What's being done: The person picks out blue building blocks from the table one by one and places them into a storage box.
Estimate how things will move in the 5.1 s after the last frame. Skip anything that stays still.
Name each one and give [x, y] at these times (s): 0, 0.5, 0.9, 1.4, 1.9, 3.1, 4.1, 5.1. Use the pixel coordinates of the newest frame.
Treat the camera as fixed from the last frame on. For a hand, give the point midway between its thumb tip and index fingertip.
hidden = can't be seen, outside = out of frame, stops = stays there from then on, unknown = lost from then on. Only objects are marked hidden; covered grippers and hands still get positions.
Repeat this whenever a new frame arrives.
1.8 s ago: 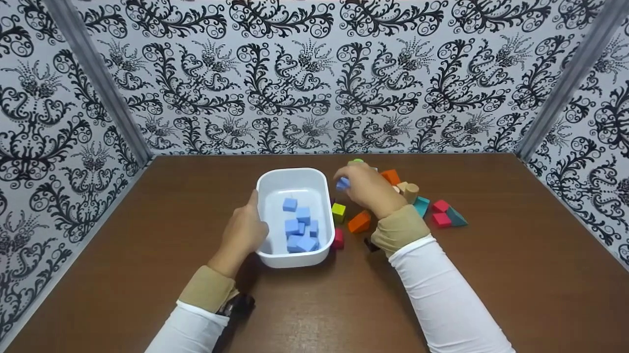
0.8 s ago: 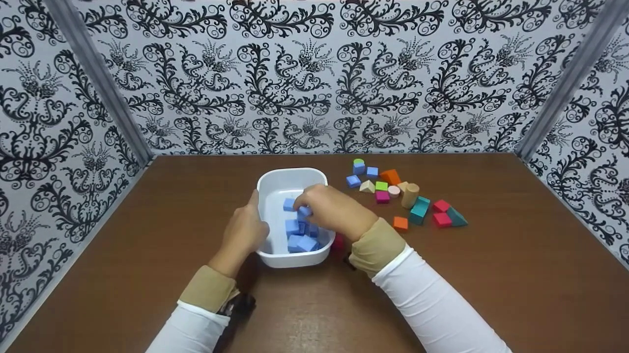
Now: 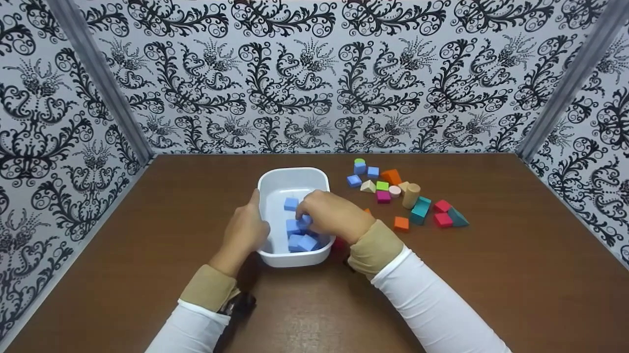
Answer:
light blue cube block: [360, 169] [360, 169] [360, 169] [360, 169] [360, 169] hidden [321, 184] [307, 211]
right hand: [304, 226] [304, 225] [306, 211] [342, 179] [370, 168] [367, 171] [317, 192] [311, 204]

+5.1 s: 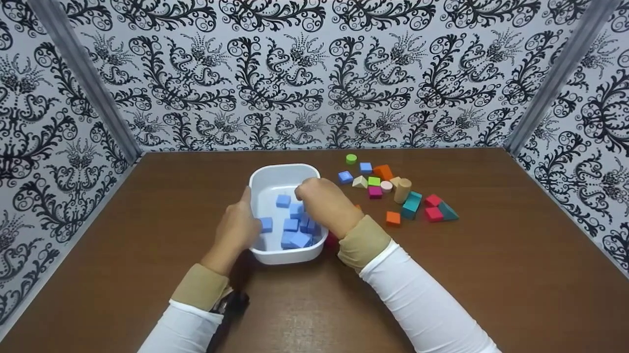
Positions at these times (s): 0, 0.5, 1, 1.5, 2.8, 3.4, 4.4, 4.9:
light blue cube block: [366, 169] [366, 169] [366, 169] [366, 169] [366, 169] hidden hidden [333, 169]
right hand: [303, 201] [301, 206] [302, 208] [300, 207] [370, 166] [364, 169] [359, 168] [335, 174]

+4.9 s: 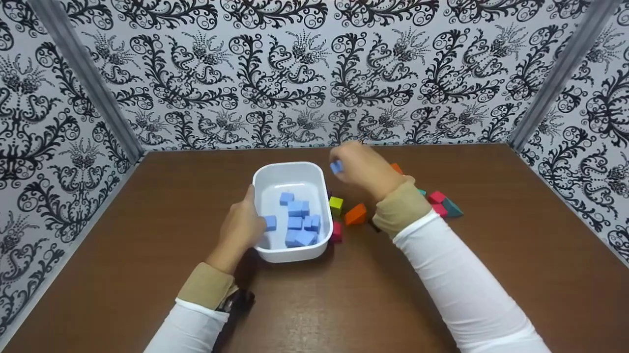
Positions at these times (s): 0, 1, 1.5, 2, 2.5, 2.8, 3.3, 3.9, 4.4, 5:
light blue cube block: [336, 167] [315, 189] [301, 204] [292, 214] [291, 218] stops
right hand: [339, 171] [311, 196] [299, 212] [292, 218] [290, 223] [290, 222] [291, 220] [326, 177] [351, 169] [348, 176]

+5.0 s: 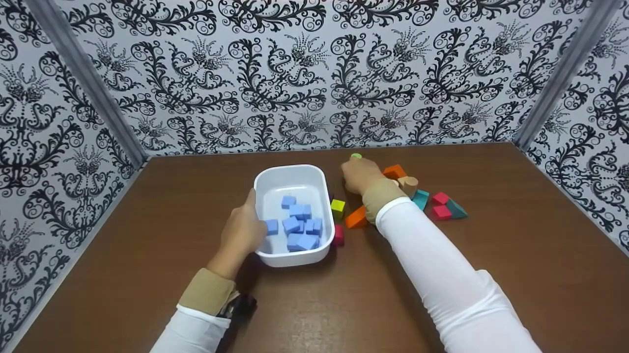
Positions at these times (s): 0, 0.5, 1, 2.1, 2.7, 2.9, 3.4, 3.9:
light blue square block: hidden hidden [340, 171] [319, 186] [301, 212] [301, 213] stops
right hand: [350, 179] [348, 179] [343, 170] [316, 191] [298, 219] stops

